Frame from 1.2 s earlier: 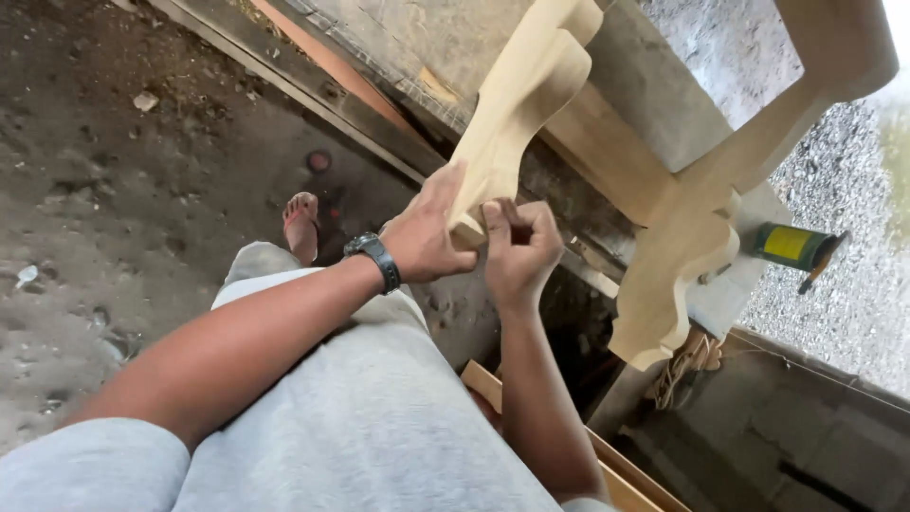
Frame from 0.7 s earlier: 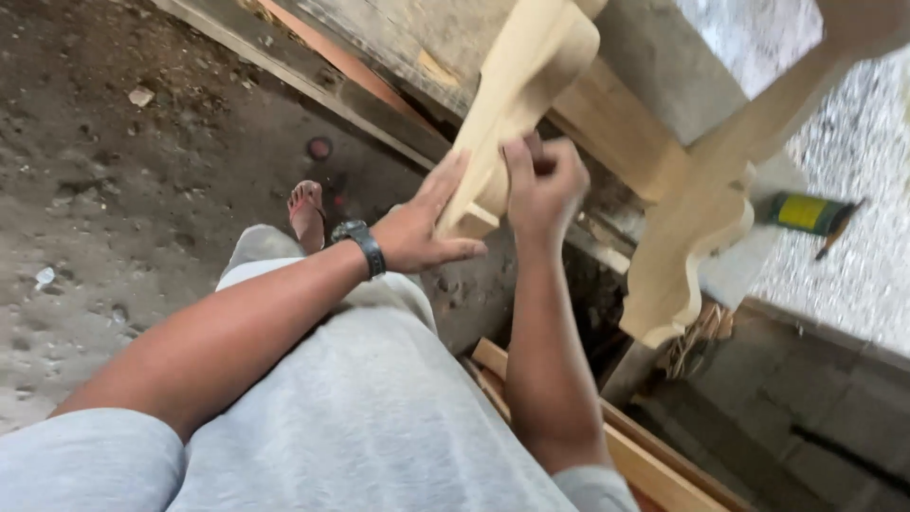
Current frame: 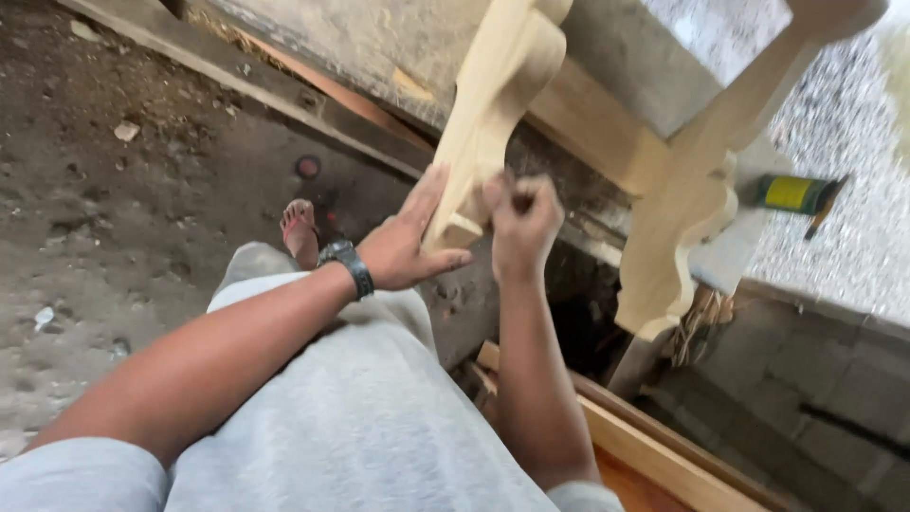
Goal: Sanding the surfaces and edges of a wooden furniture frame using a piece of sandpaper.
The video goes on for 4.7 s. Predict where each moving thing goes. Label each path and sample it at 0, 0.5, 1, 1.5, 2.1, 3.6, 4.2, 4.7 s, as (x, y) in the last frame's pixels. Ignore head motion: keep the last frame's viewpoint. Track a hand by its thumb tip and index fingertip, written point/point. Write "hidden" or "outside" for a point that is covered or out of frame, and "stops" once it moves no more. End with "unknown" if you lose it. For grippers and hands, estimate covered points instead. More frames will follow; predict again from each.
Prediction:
small folded brown sandpaper piece: (503, 188) (508, 155) (512, 229) (457, 244) (464, 238) (441, 240) (439, 233) (440, 227)
left hand: (475, 256)/(449, 163) (461, 221)/(445, 159) (518, 114)/outside (521, 117)/outside (527, 114)/(517, 65) (539, 125)/(525, 100) (538, 106)/(526, 104) (533, 124)/(527, 75)
right hand: (489, 187)/(510, 204) (495, 143)/(506, 168) (502, 217)/(509, 246) (455, 229)/(463, 255) (461, 225)/(466, 265) (432, 223)/(442, 261) (428, 220)/(440, 258) (429, 216)/(440, 260)

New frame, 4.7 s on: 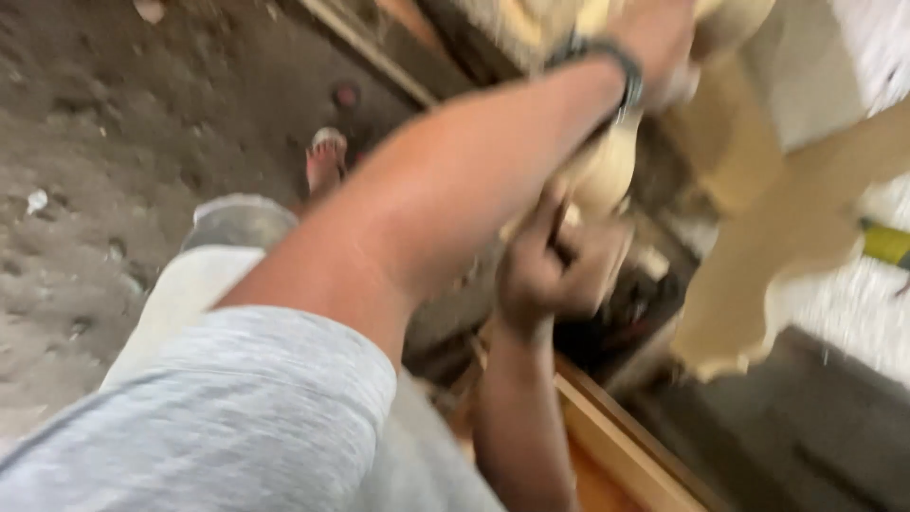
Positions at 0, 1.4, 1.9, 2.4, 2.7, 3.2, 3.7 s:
small folded brown sandpaper piece: (560, 213) (570, 253) (577, 245) (589, 243) (596, 247) hidden hidden
right hand: (551, 195)/(547, 256) (582, 224)/(579, 269) (575, 233)/(573, 267) (575, 222)/(582, 275) (586, 234)/(593, 273) (768, 335)/(767, 360) (776, 325)/(769, 339)

